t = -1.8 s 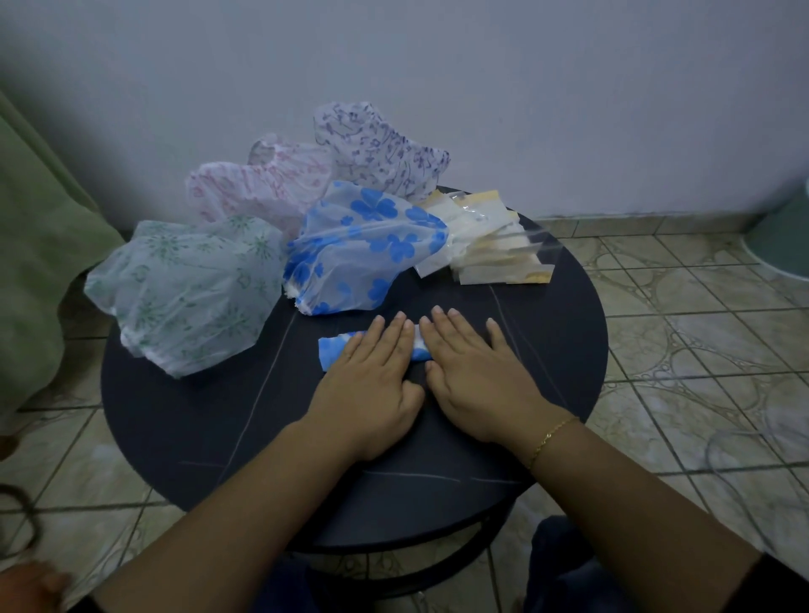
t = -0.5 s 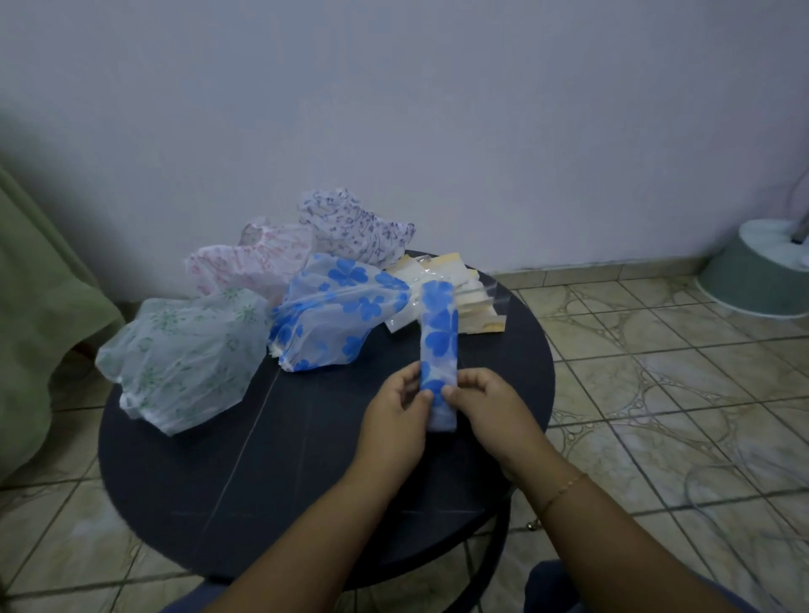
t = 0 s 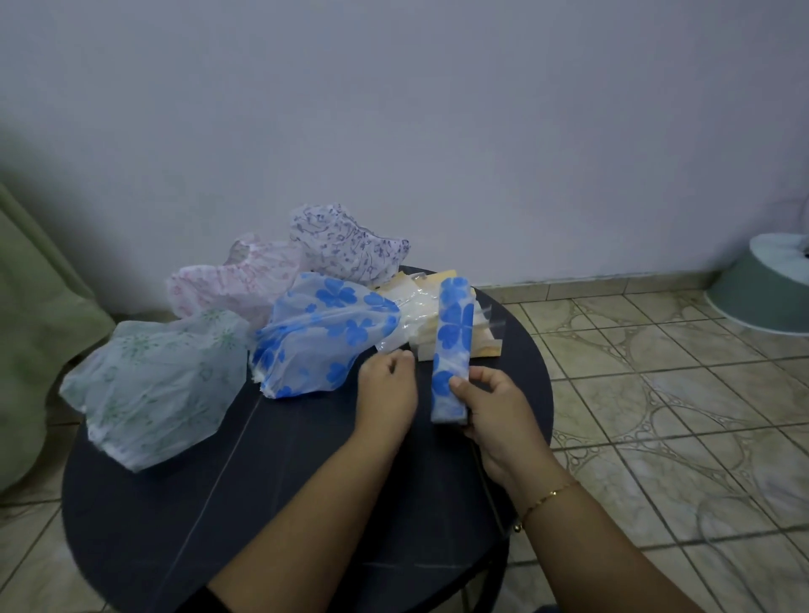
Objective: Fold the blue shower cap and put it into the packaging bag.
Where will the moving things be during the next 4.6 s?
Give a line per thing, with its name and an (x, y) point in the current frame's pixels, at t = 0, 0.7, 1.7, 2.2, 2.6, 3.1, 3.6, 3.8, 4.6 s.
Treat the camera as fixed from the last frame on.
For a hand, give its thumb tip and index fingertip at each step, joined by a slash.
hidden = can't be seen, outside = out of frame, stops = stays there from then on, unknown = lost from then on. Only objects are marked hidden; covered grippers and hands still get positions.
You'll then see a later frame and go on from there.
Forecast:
folded blue floral shower cap: (453, 350) (444, 349) (489, 343) (497, 394) (490, 438) (508, 513) (448, 498) (444, 494) (438, 486)
packaging bag with yellow header: (415, 310) (407, 316) (427, 319) (375, 414) (373, 404) (361, 411) (370, 413) (368, 413) (371, 424)
left hand: (408, 351)/(421, 363) (392, 343)/(373, 332) (398, 415)/(407, 406) (402, 521)/(401, 521) (391, 540)/(404, 504) (409, 532)/(414, 453) (411, 563)/(414, 478) (410, 558)/(412, 475) (436, 557)/(423, 473)
right hand: (448, 376)/(454, 368) (443, 371)/(447, 364) (474, 373)/(478, 367) (502, 423)/(501, 417) (515, 470)/(496, 453) (547, 509)/(538, 535) (471, 508)/(452, 518) (475, 516)/(433, 483) (435, 511)/(429, 473)

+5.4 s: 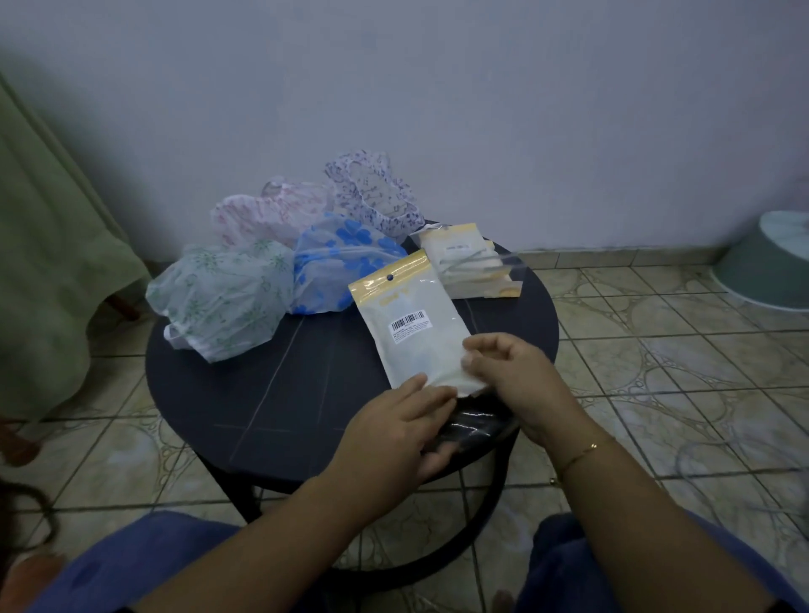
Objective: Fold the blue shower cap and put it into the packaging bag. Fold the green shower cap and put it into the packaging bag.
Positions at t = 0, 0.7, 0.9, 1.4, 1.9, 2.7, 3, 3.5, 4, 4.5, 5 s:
packaging bag with yellow header: (416, 334) (527, 327) (532, 316) stops
green patterned shower cap: (222, 297) (222, 297) (222, 297) (222, 297) (197, 289) (258, 294) (322, 329) (350, 348) (337, 359) (329, 388) (332, 401)
left hand: (452, 443)/(450, 405) (468, 347)/(472, 342) (481, 340)/(483, 328) (457, 310)/(463, 294) (295, 258)/(306, 236) (183, 250)/(218, 242) (190, 291)/(226, 320) (284, 297)/(317, 314) (208, 328)/(215, 353) (210, 353)/(202, 330) (237, 300)/(221, 303)
right hand: (464, 362)/(459, 347) (492, 362)/(493, 341) (495, 347)/(484, 343) (467, 313)/(476, 295) (316, 275)/(322, 265) (283, 290)/(287, 277) (354, 342)/(352, 319) (396, 322)/(376, 329) (416, 343)/(408, 364) (396, 369)/(398, 365) (355, 331)/(383, 298)

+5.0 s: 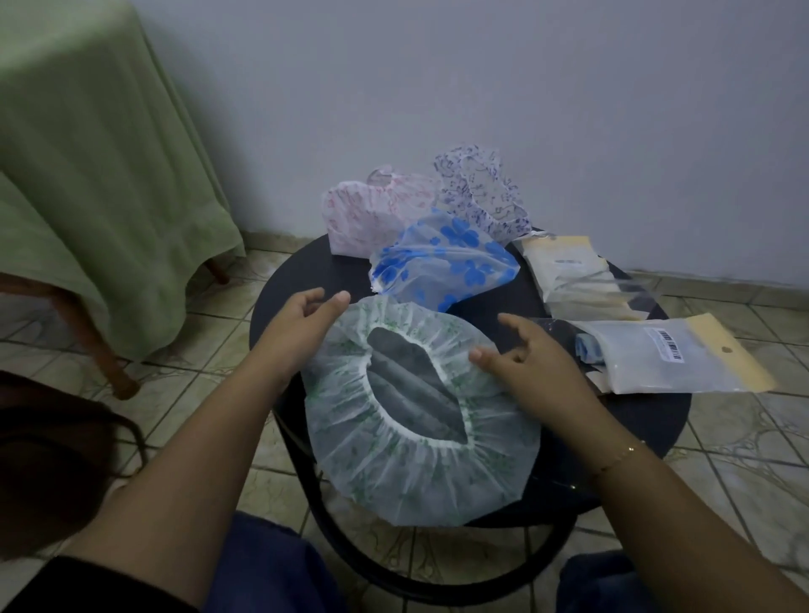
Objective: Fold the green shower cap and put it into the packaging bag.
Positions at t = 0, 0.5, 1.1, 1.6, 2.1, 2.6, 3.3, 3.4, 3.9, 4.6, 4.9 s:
green patterned shower cap: (417, 407) (426, 412) (410, 404) (397, 426) (407, 448) (403, 417) (417, 428) (419, 417) (390, 450) (421, 422) (411, 420)
left hand: (347, 290)/(325, 289) (363, 328)/(350, 358) (343, 322)/(330, 305) (330, 312)/(334, 306) (357, 313)/(350, 306) (319, 309)/(297, 349) (317, 300)/(304, 338) (307, 295)/(303, 339) (332, 331)/(336, 330) (310, 295)/(306, 341) (338, 349)/(307, 370)
right hand: (467, 344)/(494, 310) (478, 349)/(482, 384) (493, 352)/(496, 374) (470, 365)/(483, 336) (490, 347)/(496, 372) (503, 340)/(511, 342) (523, 347)/(517, 358) (531, 352)/(525, 347) (490, 334)/(496, 358) (526, 355)/(517, 335) (512, 358)/(502, 342)

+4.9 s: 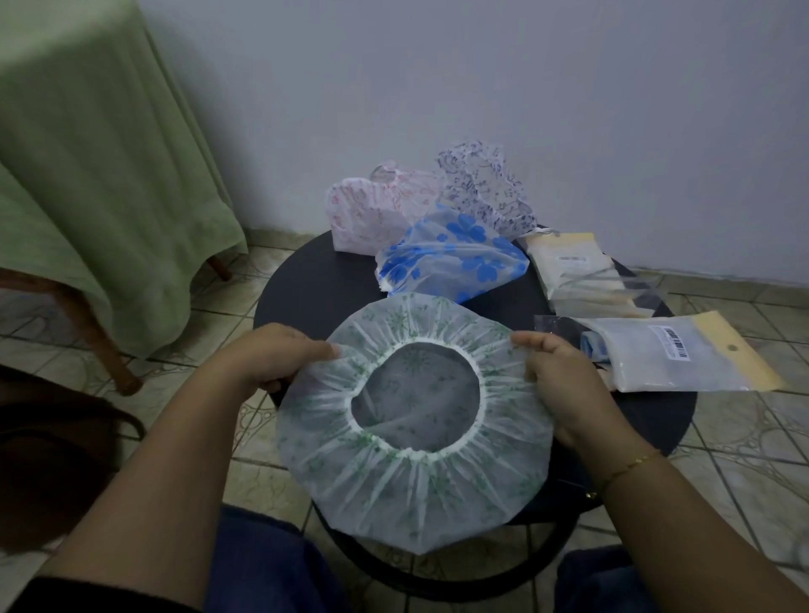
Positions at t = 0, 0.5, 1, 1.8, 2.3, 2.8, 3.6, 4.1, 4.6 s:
green patterned shower cap: (416, 417) (417, 465) (430, 463) (419, 428) (409, 444) (424, 428) (411, 461) (429, 440) (419, 427)
left hand: (342, 346)/(312, 367) (383, 333)/(395, 332) (364, 325)/(353, 343) (321, 343)/(320, 345) (337, 323)/(335, 313) (348, 304)/(340, 294) (357, 317)/(344, 344) (347, 297)/(342, 317) (404, 393)/(378, 338)
right hand: (517, 356)/(507, 340) (497, 326)/(492, 334) (509, 340)/(507, 362) (519, 349)/(508, 341) (500, 357)/(506, 375) (512, 345)/(512, 361) (503, 342)/(506, 370) (542, 335)/(549, 365) (459, 406)/(480, 351)

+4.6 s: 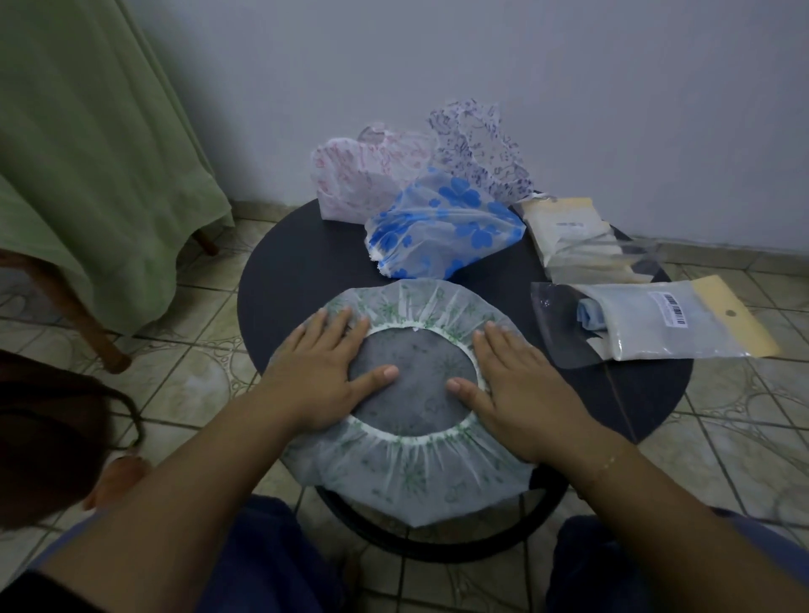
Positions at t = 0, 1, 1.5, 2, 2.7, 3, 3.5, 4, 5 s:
green patterned shower cap: (412, 398) (400, 384) (398, 387) (397, 384) (407, 376) (402, 337) (407, 336) (426, 336) (401, 339)
left hand: (396, 364)/(368, 309) (365, 327)/(363, 310) (374, 342)/(364, 302) (283, 330)/(319, 331) (290, 370)/(301, 364) (293, 316)/(268, 348) (298, 315)/(277, 340) (426, 331)/(431, 308) (336, 320)/(310, 293)
right hand: (453, 376)/(474, 320) (451, 372)/(458, 352) (439, 385)/(449, 318) (523, 373)/(489, 347) (529, 446)/(489, 365) (499, 398)/(495, 375) (511, 340)/(533, 347) (445, 323)/(446, 288) (435, 340)/(441, 301)

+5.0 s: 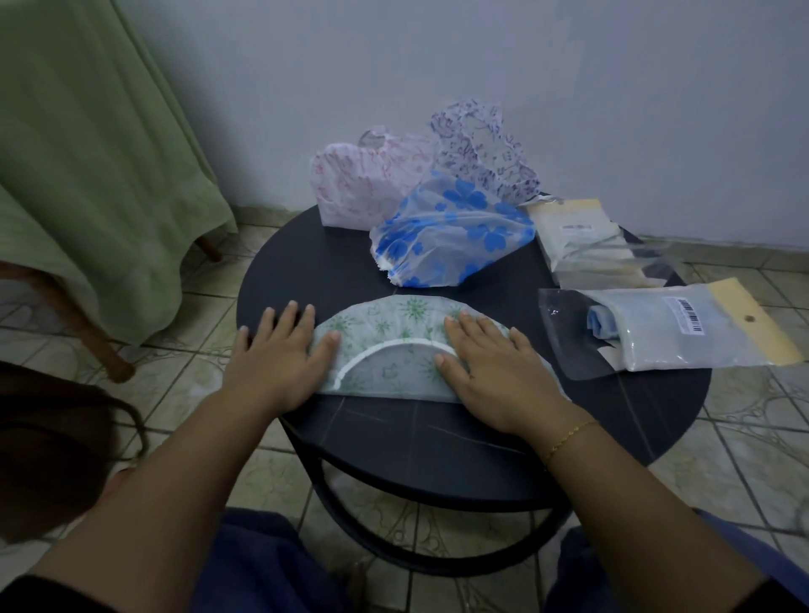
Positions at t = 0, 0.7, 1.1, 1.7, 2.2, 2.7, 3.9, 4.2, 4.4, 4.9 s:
green patterned shower cap: (404, 350) (419, 343) (429, 348) (400, 368) (459, 386) (479, 382) (481, 368) (482, 368) (481, 367) (481, 360)
left hand: (336, 331)/(310, 302) (429, 358)/(434, 317) (428, 360)/(436, 322) (333, 350)/(357, 355) (396, 374)/(415, 379) (493, 469)/(491, 447) (505, 457)/(504, 427) (473, 452)/(502, 436) (487, 475)/(502, 462) (523, 441)/(502, 438)
right hand: (439, 352)/(445, 310) (437, 355)/(443, 312) (474, 383)/(486, 332) (481, 337)/(464, 305) (485, 352)/(476, 337) (516, 533)/(519, 475) (535, 456)/(529, 450) (542, 460)/(537, 455) (549, 473)/(536, 460) (528, 446)/(530, 431)

